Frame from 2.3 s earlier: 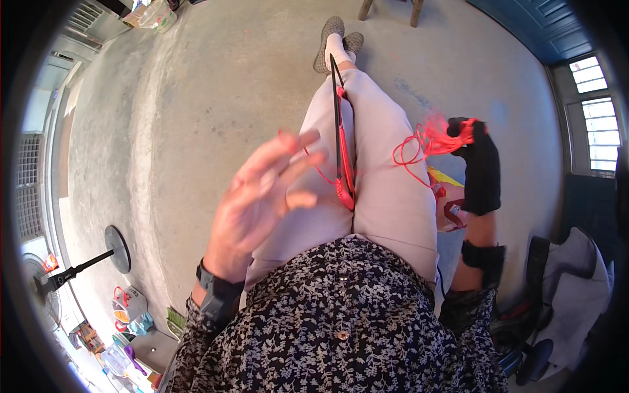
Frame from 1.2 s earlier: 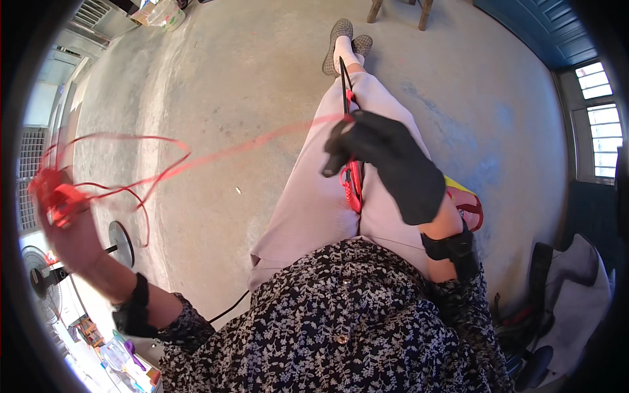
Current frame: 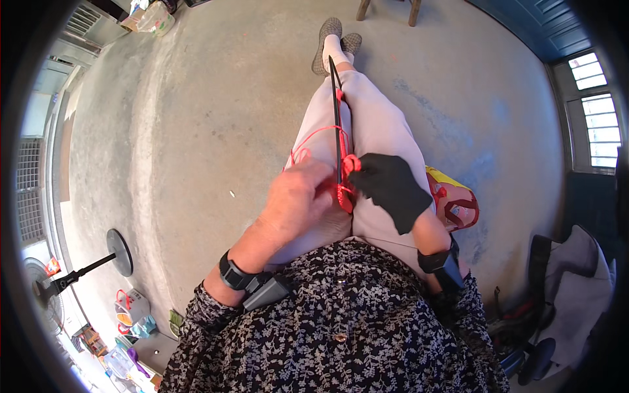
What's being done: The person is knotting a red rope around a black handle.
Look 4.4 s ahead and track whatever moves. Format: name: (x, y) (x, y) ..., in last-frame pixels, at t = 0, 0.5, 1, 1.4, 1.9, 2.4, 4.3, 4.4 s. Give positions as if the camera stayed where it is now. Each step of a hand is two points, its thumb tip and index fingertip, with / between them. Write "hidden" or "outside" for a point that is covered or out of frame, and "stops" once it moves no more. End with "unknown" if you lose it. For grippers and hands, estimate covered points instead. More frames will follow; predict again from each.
red rope bundle: (346, 167) (535, 302) (348, 192) (374, 183) (344, 175) (112, 242) (298, 129) (298, 131)
left hand: (325, 185)/(331, 169) (300, 142)/(354, 145) (250, 239)/(264, 234) (216, 237)/(247, 228) (333, 181)/(336, 176) (56, 184)/(73, 190) (291, 145)/(287, 127) (288, 148)/(287, 129)
right hand: (355, 175)/(356, 173) (547, 207)/(542, 185) (332, 205)/(344, 191) (362, 179)/(364, 172) (355, 164)/(352, 151) (315, 187)/(314, 159) (345, 180)/(347, 164) (347, 179)/(348, 165)

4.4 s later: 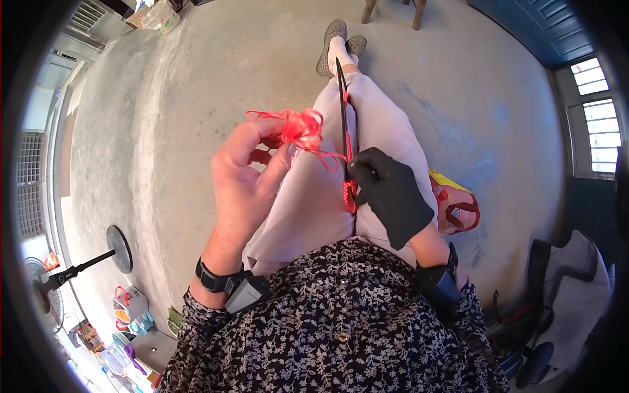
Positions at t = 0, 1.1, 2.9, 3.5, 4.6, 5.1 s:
red rope bundle: (301, 131) (469, 216) (382, 203) (339, 206) (399, 193) (466, 155)
left hand: (291, 148)/(289, 128) (283, 146)/(334, 148) outside (327, 175)/(333, 181) (317, 214)/(321, 225) (305, 212)/(320, 227)
right hand: (349, 179)/(350, 166) (496, 165)/(478, 177) (371, 207)/(375, 187) (335, 221)/(342, 209) (389, 185)/(377, 185) (497, 110)/(478, 108)

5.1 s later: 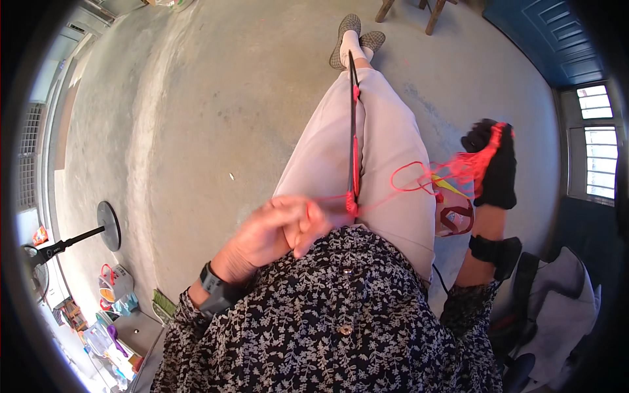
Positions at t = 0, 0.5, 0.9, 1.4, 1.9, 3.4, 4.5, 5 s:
red rope bundle: (472, 162) (357, 178) (235, 157) (244, 144) (309, 168) (349, 197) (342, 174) (211, 156)
left hand: (311, 199)/(324, 217) (344, 188)/(347, 177) (194, 126)/(228, 129) (257, 159)/(263, 138) (311, 174)/(313, 158) (295, 219)/(307, 223) (343, 189)/(347, 174) (156, 127)/(178, 113)
right hand: (504, 124)/(485, 119) (361, 173)/(363, 151) (387, 159)/(397, 114) (399, 183)/(394, 185) (427, 162)/(419, 147) (333, 213)/(341, 202) (354, 179)/(356, 157) (382, 163)/(405, 119)

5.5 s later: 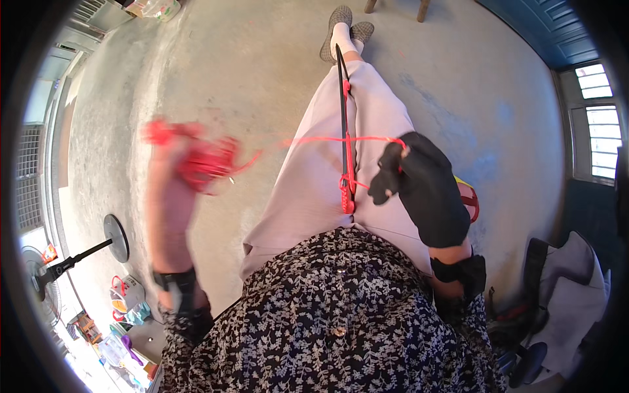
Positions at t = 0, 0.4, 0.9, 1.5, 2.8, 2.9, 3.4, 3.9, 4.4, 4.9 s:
red rope bundle: (201, 157) (339, 176) (343, 177) (484, 351) (362, 177) (358, 176) (102, 178) (319, 171) (285, 146) (339, 170)
left hand: (187, 128)/(201, 113) (347, 197)/(339, 170) (323, 183)/(330, 176) (298, 127)/(356, 131) (348, 183)/(354, 176) (342, 184)/(346, 178) (61, 157)/(75, 100) (333, 191)/(328, 162) (284, 140)/(289, 131) (329, 182)/(344, 158)
right hand: (416, 155)/(396, 166) (428, 192)/(417, 204) (355, 184)/(356, 178) (522, 200)/(506, 182) (360, 173)/(364, 155) (368, 172)/(372, 151) (335, 168)/(338, 129) (404, 183)/(385, 188) (426, 148)/(422, 138) (369, 190)/(369, 177)

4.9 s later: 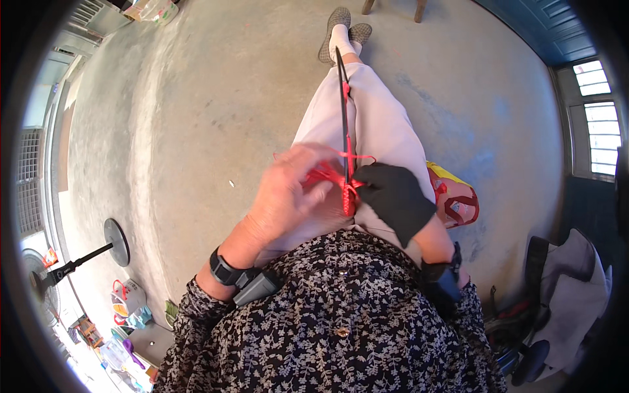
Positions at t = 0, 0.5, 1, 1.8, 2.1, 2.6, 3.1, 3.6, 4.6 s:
red rope bundle: (329, 175) (504, 260) (344, 198) (341, 177) (271, 160) (133, 237) (99, 201) (331, 178) (433, 160)
left hand: (320, 188)/(333, 163) (306, 148)/(358, 146) (275, 232)/(289, 233) (332, 186)/(337, 178) (234, 145)/(254, 139) (63, 235)/(67, 231) (68, 195)/(71, 168) (349, 197)/(336, 173) (321, 186)/(323, 151)
right hand: (361, 191)/(359, 179) (485, 180)/(473, 158) (329, 214)/(341, 203) (350, 174)/(349, 154) (389, 161)/(387, 141) outside (354, 167)/(346, 168) (400, 179)/(391, 183) (438, 165)/(429, 142)

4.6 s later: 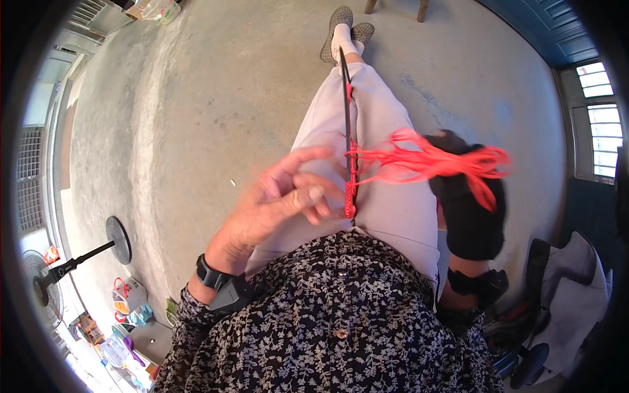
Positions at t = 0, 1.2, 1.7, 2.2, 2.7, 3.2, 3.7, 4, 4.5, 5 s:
red rope bundle: (437, 162) (461, 162) (349, 166) (315, 184) (131, 175) (248, 168) (313, 171) (307, 166) (335, 174) (401, 154)
left hand: (323, 188)/(325, 151) (277, 221)/(291, 232) (334, 184)/(341, 168) (298, 181)/(306, 180) (86, 162)/(98, 145) (250, 165)/(258, 145) (312, 177)/(309, 152) (287, 170)/(294, 153) (315, 181)/(324, 168) (319, 174)/(332, 151)
right hand: (442, 168)/(433, 144) (482, 148)/(471, 142) (360, 162)/(358, 150) (398, 157)/(391, 138) (355, 163)/(363, 122) (395, 163)/(384, 165) (412, 145)/(403, 134) (376, 174)/(372, 159) (358, 181)/(353, 164) (431, 162)/(418, 141)

